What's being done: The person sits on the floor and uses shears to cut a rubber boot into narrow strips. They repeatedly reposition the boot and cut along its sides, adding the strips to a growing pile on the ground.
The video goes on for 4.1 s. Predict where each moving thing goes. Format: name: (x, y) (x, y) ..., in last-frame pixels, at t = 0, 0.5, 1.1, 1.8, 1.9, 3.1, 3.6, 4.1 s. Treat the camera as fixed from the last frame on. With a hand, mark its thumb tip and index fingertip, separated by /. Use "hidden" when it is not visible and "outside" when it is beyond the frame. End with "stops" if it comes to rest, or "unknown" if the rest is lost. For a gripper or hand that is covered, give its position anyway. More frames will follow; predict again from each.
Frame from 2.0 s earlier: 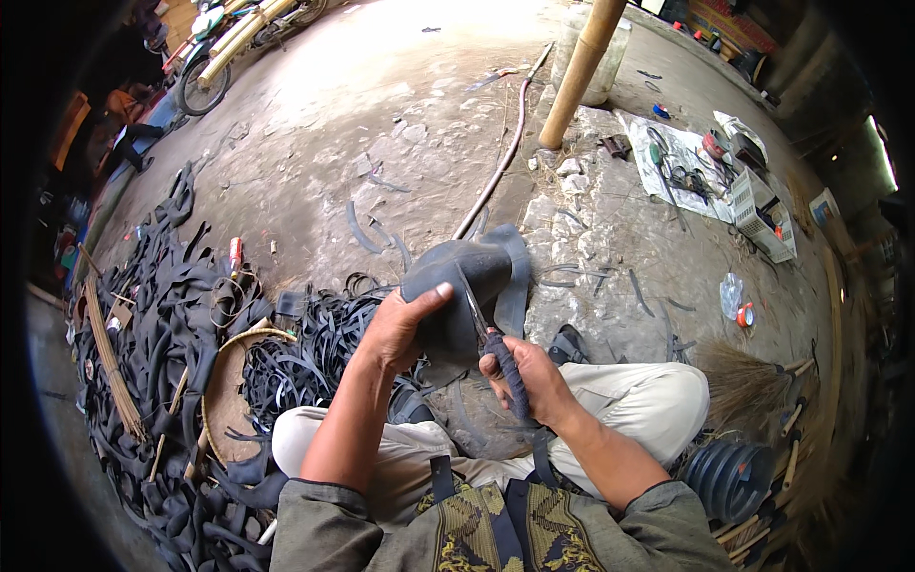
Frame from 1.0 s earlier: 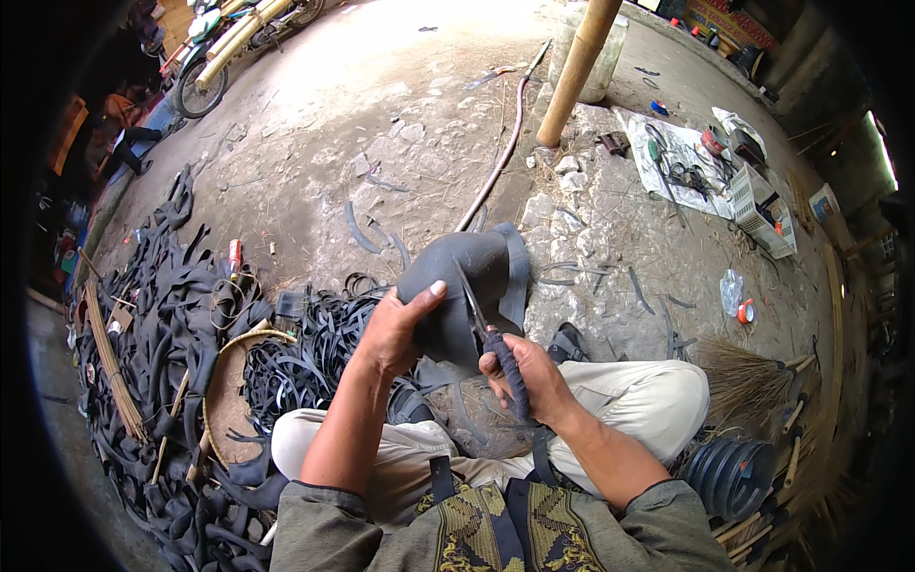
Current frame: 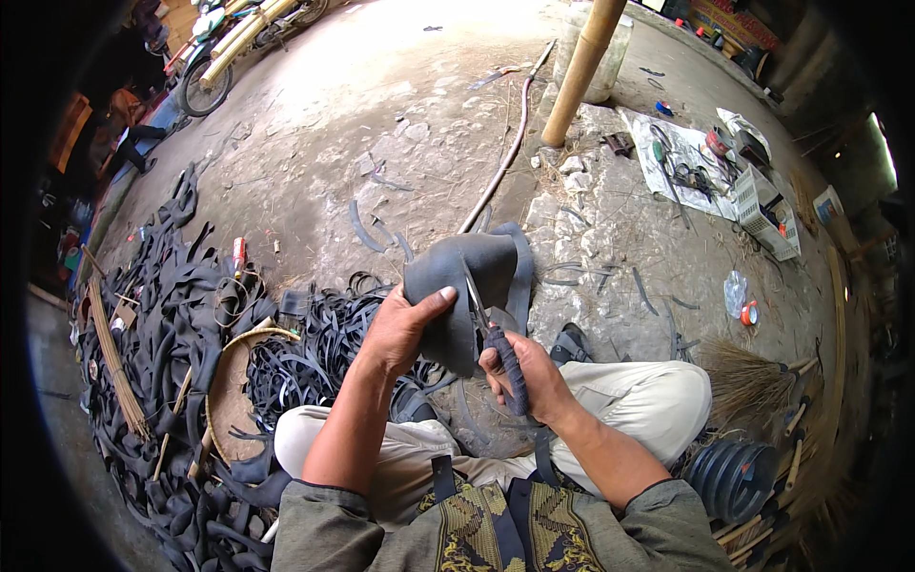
shears with wrapped handles: (490, 330) (493, 324) (486, 324) (490, 321) (483, 329) (491, 326) (587, 310) (670, 294)
dark rubber sheet: (455, 289) (453, 282) (445, 270) (444, 263) (437, 261) (457, 266) (564, 234) (655, 246)
left hand: (451, 290)/(452, 280) (467, 315)/(467, 297) (454, 296)/(443, 272) (439, 280)/(449, 276) (417, 258)/(432, 260) (446, 252)/(452, 246) (566, 208)/(566, 204) (665, 230)/(659, 226)
right hand: (484, 355)/(476, 356) (482, 341)/(482, 350) (475, 345)/(476, 349) (481, 344)/(477, 351) (485, 343)/(474, 356) (474, 362)/(478, 347) (553, 345)/(561, 314) (647, 313)/(639, 304)

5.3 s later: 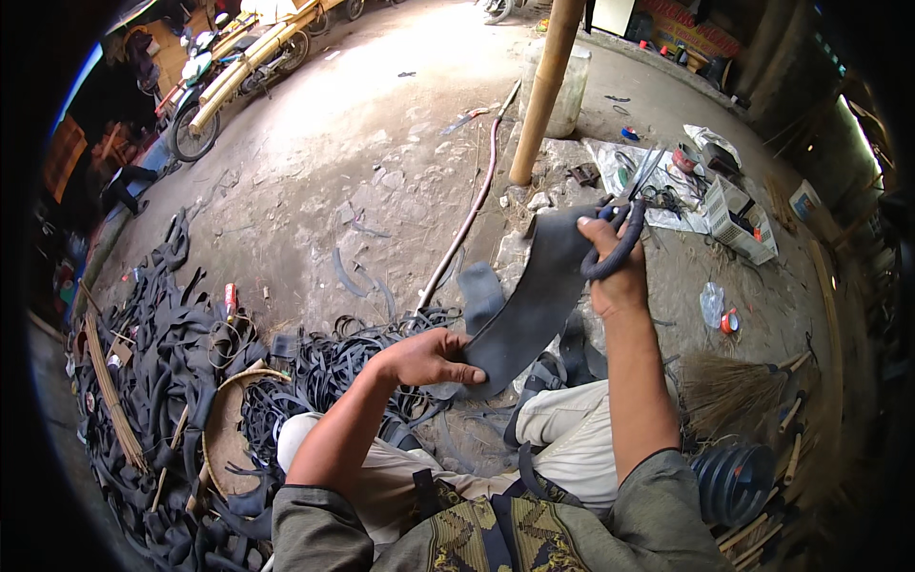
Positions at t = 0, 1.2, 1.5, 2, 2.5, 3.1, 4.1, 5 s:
shears with wrapped handles: (625, 204) (454, 354) (444, 359) (445, 355) (438, 350) (442, 348) (448, 336) (438, 343)
dark rubber sheet: (532, 303) (331, 285) (342, 284) (362, 287) (371, 291) (385, 300) (408, 305) (395, 308)
left hand: (485, 380)/(491, 370) (347, 290)/(333, 277) (359, 287)/(352, 282) (378, 297)/(374, 289) (388, 302)/(386, 293) (403, 310)/(404, 299) (421, 320)/(408, 299) (399, 301)/(400, 291)
right hand: (584, 220)/(595, 210) (446, 386)/(447, 369) (446, 379)/(439, 376) (443, 382)/(439, 371) (433, 377)/(441, 367) (437, 378)/(452, 362) (444, 367)/(453, 352) (428, 373)/(451, 357)

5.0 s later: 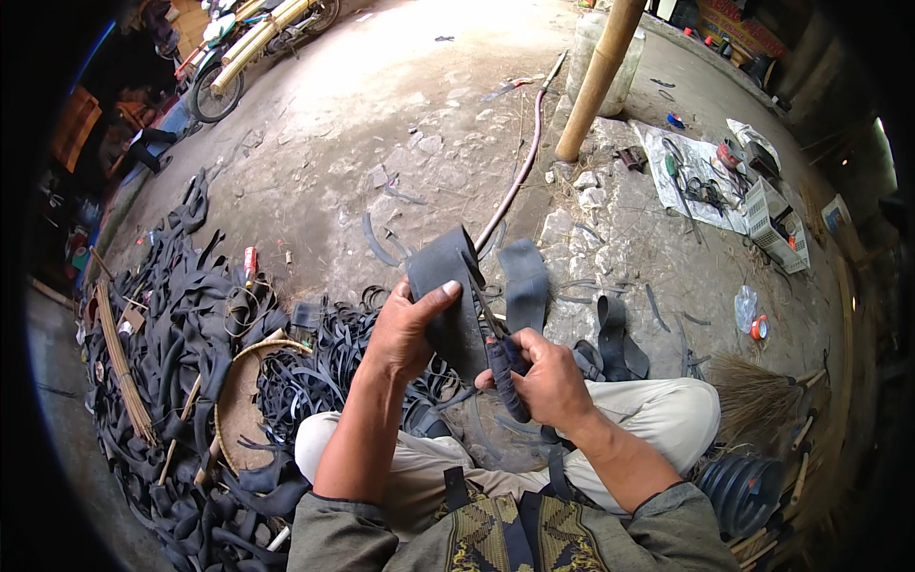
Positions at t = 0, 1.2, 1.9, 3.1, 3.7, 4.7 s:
dark rubber sheet: (448, 293) (442, 297) (443, 299) (433, 290) stops
left hand: (455, 288)/(453, 273) (448, 292)/(446, 274) (443, 292)/(438, 268) (450, 310)/(437, 276) (450, 310)/(432, 269) (449, 316)/(426, 273)
right hand: (482, 370)/(505, 351) (476, 381)/(507, 352) (472, 385)/(505, 354) (469, 381)/(503, 347) (467, 383)/(505, 348) (460, 381)/(499, 335)

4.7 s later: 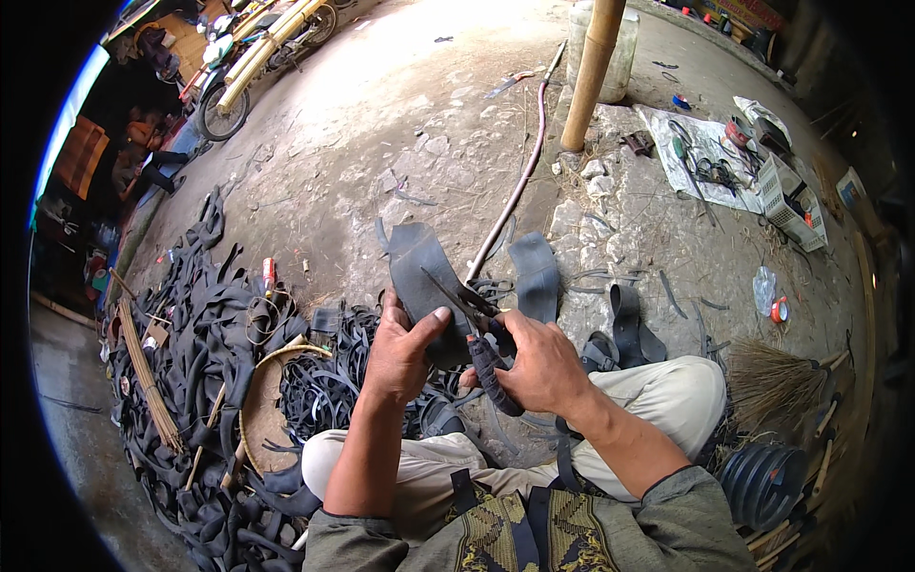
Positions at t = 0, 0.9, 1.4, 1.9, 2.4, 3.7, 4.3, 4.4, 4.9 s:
shears with wrapped handles: (479, 330) (484, 323) (260, 387) (243, 449) (221, 476) (268, 516) stops
dark rubber sheet: (425, 286) (396, 284) (213, 395) (239, 471) (218, 473) (242, 530) (232, 531) stops
left hand: (445, 312)/(425, 272) (387, 292)/(363, 232) (203, 399)/(182, 372) (189, 459)/(190, 443) (185, 474)/(178, 454) (238, 527)/(226, 516) (245, 526)/(232, 517) stops
right hand: (459, 375)/(499, 329) (478, 368)/(499, 351) (287, 436)/(309, 392) (265, 484)/(278, 450) (246, 508)/(266, 477) (285, 545)/(291, 509) (287, 545)/(282, 505) stops

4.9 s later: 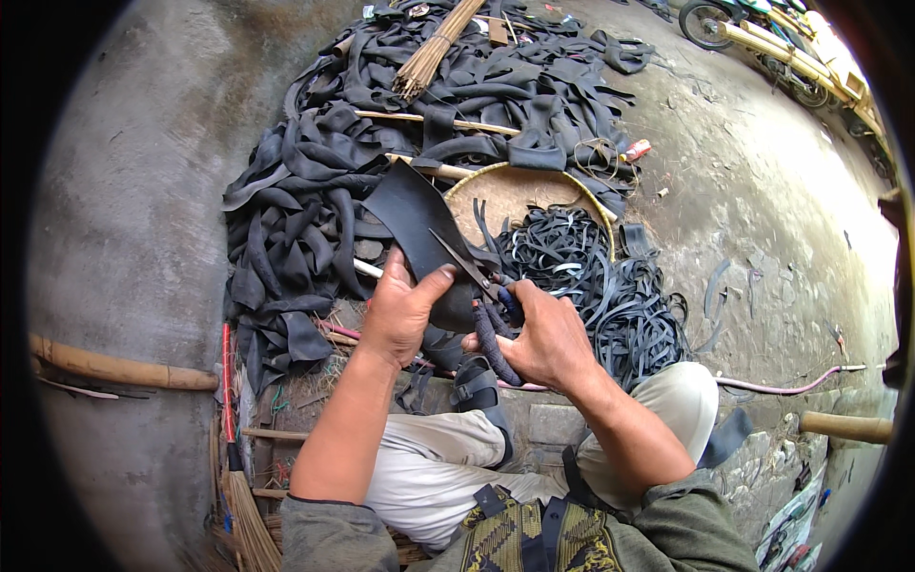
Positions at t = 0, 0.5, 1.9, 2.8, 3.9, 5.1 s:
shears with wrapped handles: (486, 295) (482, 295) (498, 279) (615, 207) (523, 290) (499, 314)
dark rubber sheet: (423, 236) (417, 243) (453, 270) (527, 285) (434, 255) (429, 235)
left hand: (451, 267)/(437, 231) (442, 261)/(435, 235) (470, 284)/(468, 258) (513, 350)/(517, 330) (444, 250)/(438, 221) (453, 250)/(440, 221)
right hand: (465, 345)/(514, 301) (462, 345)/(509, 303) (475, 319)/(520, 303) (569, 243)/(580, 225) (504, 332)/(518, 322) (484, 345)/(499, 341)

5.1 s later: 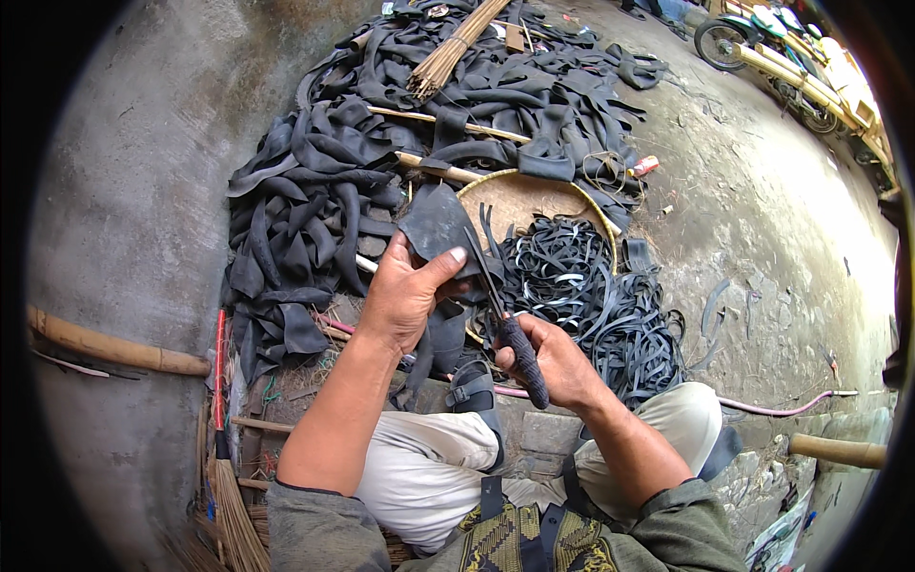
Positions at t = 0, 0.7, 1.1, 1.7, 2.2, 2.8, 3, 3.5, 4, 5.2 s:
shears with wrapped handles: (505, 319) (515, 301) (518, 297) (520, 299) (521, 294) (522, 296) (513, 309) (517, 300) stops
dark rubber sheet: (440, 236) (473, 252) (483, 252) (489, 255) (487, 256) (485, 252) (469, 259) (480, 256) stops
left hand: (464, 252)/(452, 222) (489, 264)/(487, 239) (499, 273)/(489, 235) (500, 271)/(498, 242) (505, 273)/(501, 231) (497, 268)/(495, 233) (477, 252)/(484, 227) (489, 267)/(493, 235) (494, 277)/(494, 235) (490, 280)/(488, 233)
right hand: (488, 350)/(502, 346) (494, 339)/(512, 341) (495, 332)/(512, 331) (494, 334)/(516, 331) (496, 331)/(521, 328) (497, 334)/(521, 330) (490, 346)/(514, 339) (493, 339)/(522, 335) (495, 340)/(525, 331) (488, 346)/(532, 326)

